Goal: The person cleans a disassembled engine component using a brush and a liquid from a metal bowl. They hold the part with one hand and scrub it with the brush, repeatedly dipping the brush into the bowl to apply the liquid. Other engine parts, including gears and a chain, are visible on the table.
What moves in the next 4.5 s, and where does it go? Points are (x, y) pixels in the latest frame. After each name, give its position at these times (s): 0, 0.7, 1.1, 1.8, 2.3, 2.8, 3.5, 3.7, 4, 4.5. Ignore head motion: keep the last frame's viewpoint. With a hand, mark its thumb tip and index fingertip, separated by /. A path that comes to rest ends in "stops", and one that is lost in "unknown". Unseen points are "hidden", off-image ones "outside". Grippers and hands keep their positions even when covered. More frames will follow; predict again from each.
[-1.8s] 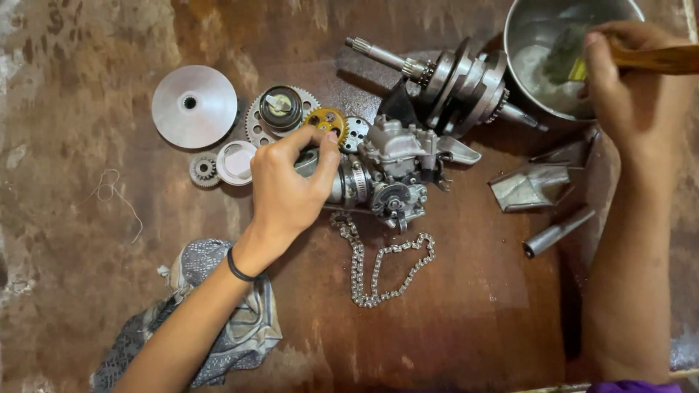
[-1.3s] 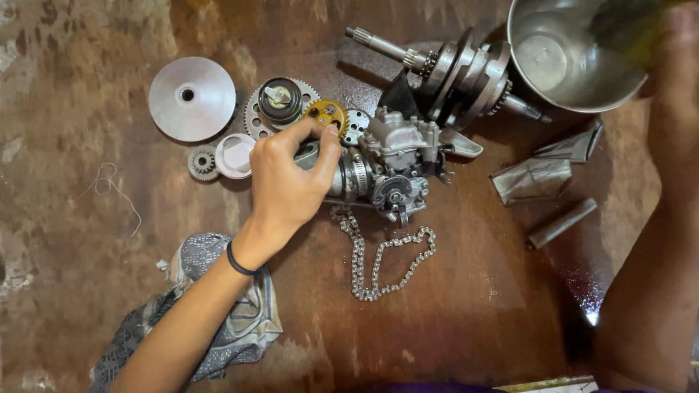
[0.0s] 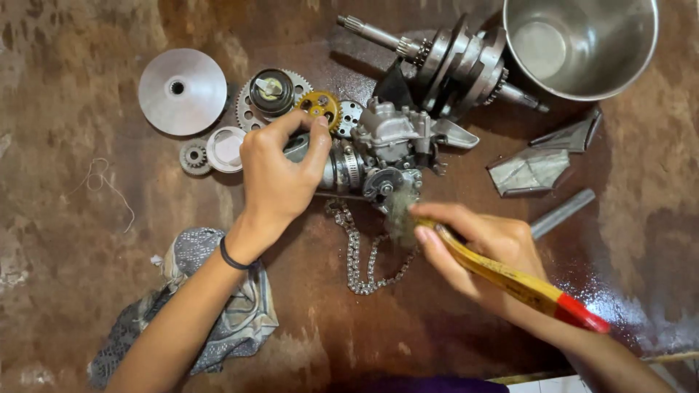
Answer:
yellow paintbrush with red tip: (491, 270) (511, 253) (495, 273) (523, 256) (500, 256) (493, 270) (504, 276) (502, 266) (508, 271) (510, 279)
left hand: (324, 120)/(319, 127) (325, 123)/(320, 132) (324, 122)/(321, 131) (328, 124)/(322, 133) (325, 127)/(320, 136) (324, 126)/(319, 135) (324, 127)/(320, 135) (322, 126)/(320, 132) (321, 120)/(323, 143) (296, 126)/(326, 151)
right hand: (431, 224)/(426, 199) (441, 204)/(439, 183) (431, 222)/(427, 200) (437, 210)/(434, 187) (427, 221)/(422, 202) (437, 232)/(432, 213) stops

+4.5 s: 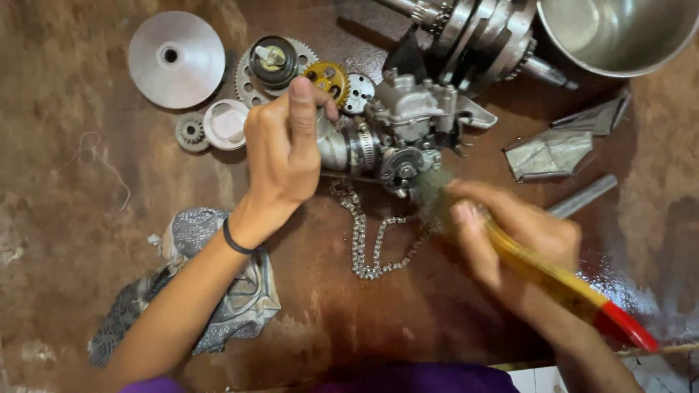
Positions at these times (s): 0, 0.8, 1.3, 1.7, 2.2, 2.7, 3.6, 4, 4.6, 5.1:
yellow paintbrush with red tip: (530, 265) (609, 214) (568, 196) (532, 180) (481, 159) (489, 163) (508, 154) (621, 124) outside (647, 195)
metal carburetor with intake elbow: (391, 136) (389, 130) (378, 135) (386, 138) (378, 146) (381, 149) (363, 151) (385, 147) (393, 151) (414, 170)
left hand: (300, 87)/(332, 118) (346, 171)/(364, 93) (340, 178)/(323, 93) (363, 192)/(331, 122) (351, 188)/(318, 130) (354, 191)/(323, 130) (354, 195)/(318, 123) (358, 208)/(339, 135) (396, 182)/(360, 146) (462, 171)/(398, 122)
right hand: (452, 209)/(448, 188) (573, 176)/(559, 154) unknown

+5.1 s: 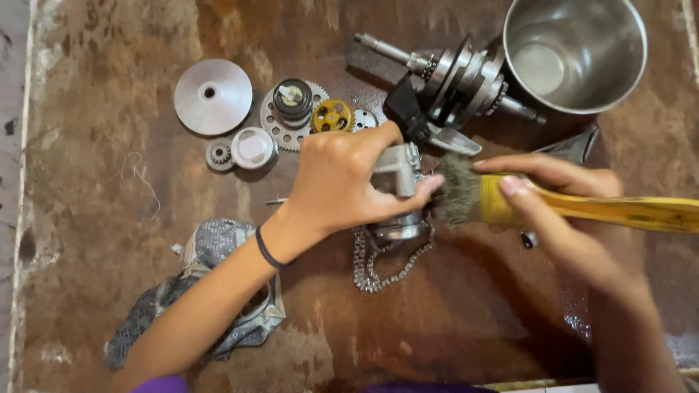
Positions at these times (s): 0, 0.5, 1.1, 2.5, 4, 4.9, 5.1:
yellow paintbrush with red tip: (579, 207) (544, 253) (471, 306) (460, 308) (680, 17) outside (656, 40)
metal carburetor with intake elbow: (401, 191) (402, 199) (396, 194) (410, 205) (407, 199) (399, 203) (404, 206)
left hand: (438, 191)/(388, 155) (426, 162)/(420, 158) (403, 130)/(446, 189) (416, 157)/(441, 201) (404, 139)/(441, 170) (401, 140)/(432, 173) (408, 150)/(435, 180)
right hand: (503, 183)/(483, 164) (496, 209)/(477, 195) (442, 293)/(443, 259) (429, 259)/(426, 237) (617, 42)/(615, 30) outside (659, 32)/(604, 49)

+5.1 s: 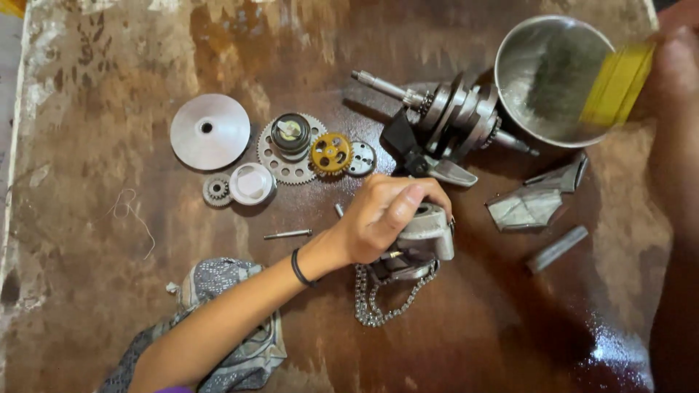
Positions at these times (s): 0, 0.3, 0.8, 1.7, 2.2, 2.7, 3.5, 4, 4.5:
yellow paintbrush with red tip: (633, 82) (573, 292) (547, 234) (554, 247) (354, 327) (501, 358) (595, 257) (615, 275) (594, 288)
metal carburetor with intake elbow: (413, 240) (410, 240) (409, 233) (416, 231) (390, 193) (423, 225) (413, 224) (422, 229) (421, 229)
left hand: (416, 187)/(441, 212) (407, 174)/(451, 192) (361, 126)/(458, 136) (438, 268)/(431, 202) (428, 249)/(439, 219) (431, 267)/(439, 210) (433, 265)/(434, 205) (434, 262)/(438, 204) (426, 265)/(439, 207)
right hand: (637, 76)/(587, 89) (519, 244)/(501, 206) (449, 267)/(414, 202) (454, 282)/(441, 229) (369, 269)/(381, 245) (441, 305)/(447, 274) (542, 225)/(534, 202) (566, 232)/(537, 215) (574, 267)/(566, 232)

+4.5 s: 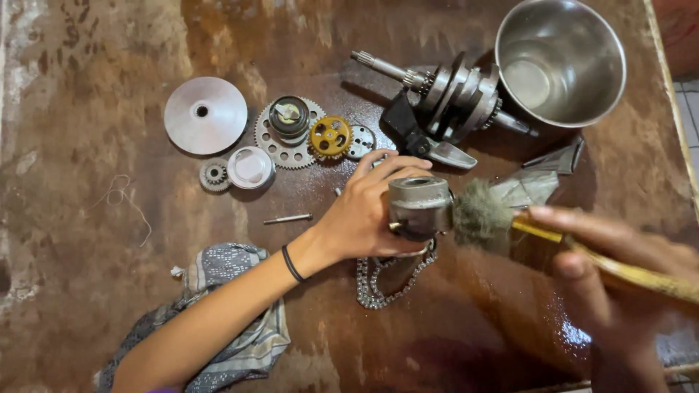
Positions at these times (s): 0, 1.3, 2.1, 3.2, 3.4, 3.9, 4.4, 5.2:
yellow paintbrush with red tip: (590, 260) (562, 226) (477, 281) (515, 275) (489, 273) (547, 294) (542, 286) (606, 29)
metal carburetor with intake elbow: (418, 213) (399, 207) (396, 186) (409, 202) (407, 200) (415, 212) (426, 209) (422, 205)
left hand: (424, 249)/(437, 190) (414, 242)/(423, 182) (422, 216)/(428, 182) (427, 221)/(426, 192) (425, 223)/(427, 192) (437, 236)/(423, 209) (442, 227)/(415, 199) (440, 225)/(405, 205)
right hand: (571, 240)/(562, 208) (494, 206)/(482, 193) (438, 244)/(433, 211) (476, 243)/(453, 205) (460, 245)/(440, 204) (486, 283)/(463, 243) (495, 262)/(468, 220) (570, 26)/(577, 20)

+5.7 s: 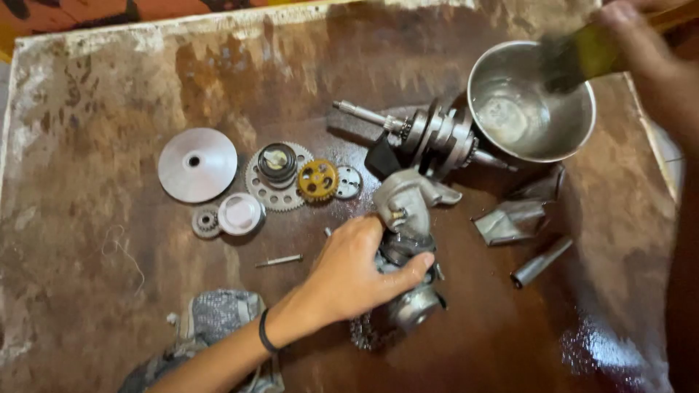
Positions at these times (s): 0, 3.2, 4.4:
yellow paintbrush with red tip: (633, 33) (541, 275) (518, 317)
left hand: (426, 261)/(384, 240) (423, 257)/(396, 225) (429, 264)/(401, 235)
right hand: (553, 59)/(562, 55) (477, 288)/(441, 242) (449, 293)/(430, 258)

